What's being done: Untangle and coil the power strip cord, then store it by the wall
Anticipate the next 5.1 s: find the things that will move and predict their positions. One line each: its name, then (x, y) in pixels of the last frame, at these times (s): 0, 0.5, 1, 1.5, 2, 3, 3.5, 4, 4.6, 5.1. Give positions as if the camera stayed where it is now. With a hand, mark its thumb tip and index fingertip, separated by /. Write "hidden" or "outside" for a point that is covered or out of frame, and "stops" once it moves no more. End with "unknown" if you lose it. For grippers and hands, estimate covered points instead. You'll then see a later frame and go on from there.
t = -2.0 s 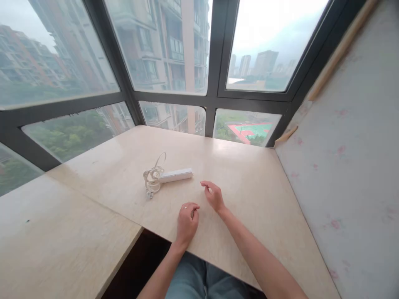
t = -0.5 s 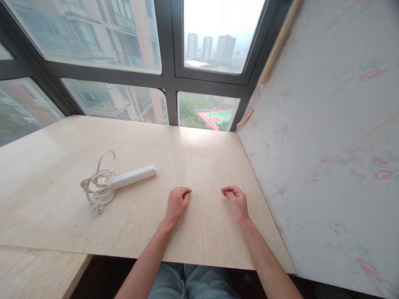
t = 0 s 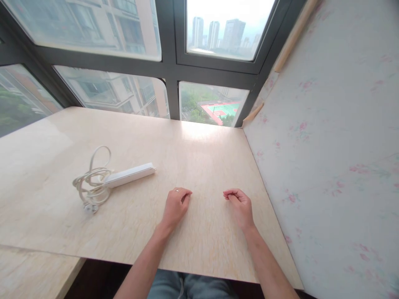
white power strip with cord: (130, 175) (130, 175) (130, 175) (137, 178) (211, 187) (226, 192) (223, 193) (213, 197) (205, 204) (197, 196)
left hand: (187, 195)/(192, 195) (185, 195)/(191, 194) (119, 186)/(121, 177) (125, 184)/(130, 180) (198, 195)/(202, 190) (197, 211)/(194, 202) (192, 205)/(191, 196) (190, 206)/(187, 195) (186, 206)/(188, 198) (175, 198)/(181, 199)
right hand: (229, 194)/(226, 193) (229, 195)/(227, 194) (229, 196)/(229, 194) (228, 196)/(227, 194) (231, 193)/(228, 189) (239, 192)/(240, 187) (237, 194)/(240, 181) (227, 200)/(228, 191) (223, 205)/(219, 190) (219, 201)/(227, 183)

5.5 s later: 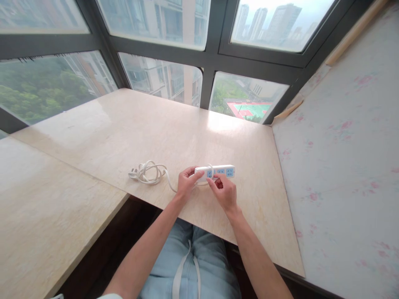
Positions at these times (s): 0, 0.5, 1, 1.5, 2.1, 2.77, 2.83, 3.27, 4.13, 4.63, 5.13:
white power strip with cord: (215, 172) (220, 172) (221, 171) (214, 174) (215, 180) (215, 181) (215, 181) (212, 165) (214, 154) (210, 159) (212, 162)
left hand: (203, 172)/(202, 169) (191, 167)/(190, 168) (219, 180)/(215, 173) (208, 179)/(210, 174) (206, 187)/(212, 180) (207, 188)/(209, 180) (207, 188)/(208, 180) (199, 173)/(195, 168) (208, 156)/(206, 156) (207, 159)/(205, 163) unknown
right hand: (208, 180)/(213, 178) (225, 174)/(224, 181) (224, 173)/(223, 182) (235, 171)/(230, 182) (232, 171)/(229, 170) (235, 172)/(231, 171) (235, 172)/(231, 171) (236, 174)/(235, 176) (215, 184)/(216, 175) (211, 192)/(214, 184) (215, 191)/(218, 191)

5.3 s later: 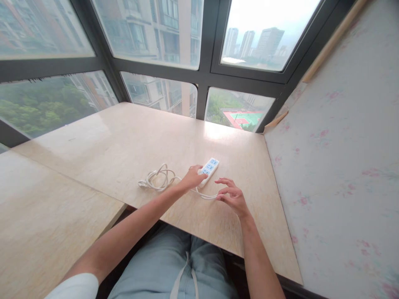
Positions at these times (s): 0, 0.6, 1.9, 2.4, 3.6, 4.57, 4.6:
white power strip with cord: (208, 171) (210, 179) (215, 181) (211, 182) (204, 186) (210, 178) (210, 178)
left hand: (207, 175)/(204, 168) (205, 196)/(202, 196) (154, 181)/(146, 170) (155, 180)/(153, 180) (185, 181)/(187, 170) (154, 154)/(153, 155) (154, 154)/(153, 154)
right hand: (216, 196)/(217, 198) (249, 193)/(240, 196) (255, 181)/(253, 189) (256, 199)/(247, 204) (204, 176)/(205, 175) (222, 189)/(220, 193) (223, 189)/(220, 193)

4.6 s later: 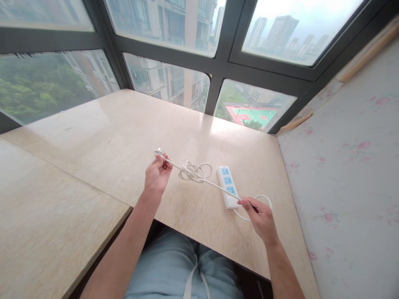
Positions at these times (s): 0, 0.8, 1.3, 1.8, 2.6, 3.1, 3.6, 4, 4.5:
white power strip with cord: (228, 186) (234, 186) (236, 191) (232, 189) (229, 192) (228, 187) (224, 192) (230, 191) (230, 195)
left hand: (164, 154)/(164, 154) (243, 166)/(230, 160) (243, 168)/(230, 162) (218, 179)/(211, 174) (213, 200)/(201, 191) (204, 196)/(204, 193) (208, 192)/(209, 195) (199, 190)/(201, 194) (193, 196)/(193, 198)
right hand: (242, 200)/(238, 203) (228, 204)/(233, 184) (226, 193)/(234, 182) (220, 196)/(217, 194) (228, 198)/(225, 193) (214, 189)/(213, 187) (212, 188)/(212, 182) (228, 202)/(226, 197) (284, 204)/(286, 202)

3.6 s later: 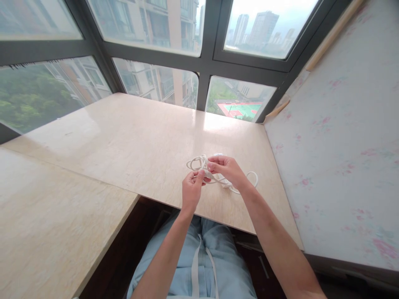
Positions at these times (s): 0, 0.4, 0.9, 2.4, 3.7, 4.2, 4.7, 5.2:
left hand: (204, 170)/(205, 174) (196, 169)/(199, 174) (192, 175)/(192, 178) (166, 159)/(166, 158) (174, 172)/(177, 170) (188, 185)/(188, 183) (192, 185)/(195, 186) (183, 181)/(184, 184)
right hand: (207, 165)/(207, 163) (222, 176)/(219, 173) (265, 172)/(267, 170) (202, 185)/(198, 171) (210, 176)/(210, 173) (171, 182)/(165, 175) (159, 163)/(159, 165) (191, 151)/(194, 147)

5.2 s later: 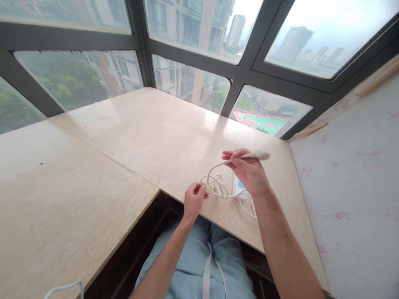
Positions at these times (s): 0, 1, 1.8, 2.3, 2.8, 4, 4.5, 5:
white power strip with cord: (240, 184) (245, 176) (243, 180) stops
left hand: (208, 184)/(207, 188) (228, 183)/(233, 182) (214, 170)/(217, 172) (187, 169)/(187, 170) (202, 165)/(204, 170) (200, 182)/(197, 181) (200, 199)/(203, 199) (197, 186)/(200, 185)
right hand: (232, 159)/(234, 155) (242, 180)/(237, 175) (247, 182)/(247, 179) (255, 184)/(255, 182) (247, 186)/(246, 182) (225, 176)/(225, 167) (225, 179)/(225, 177) (246, 170)/(242, 169)

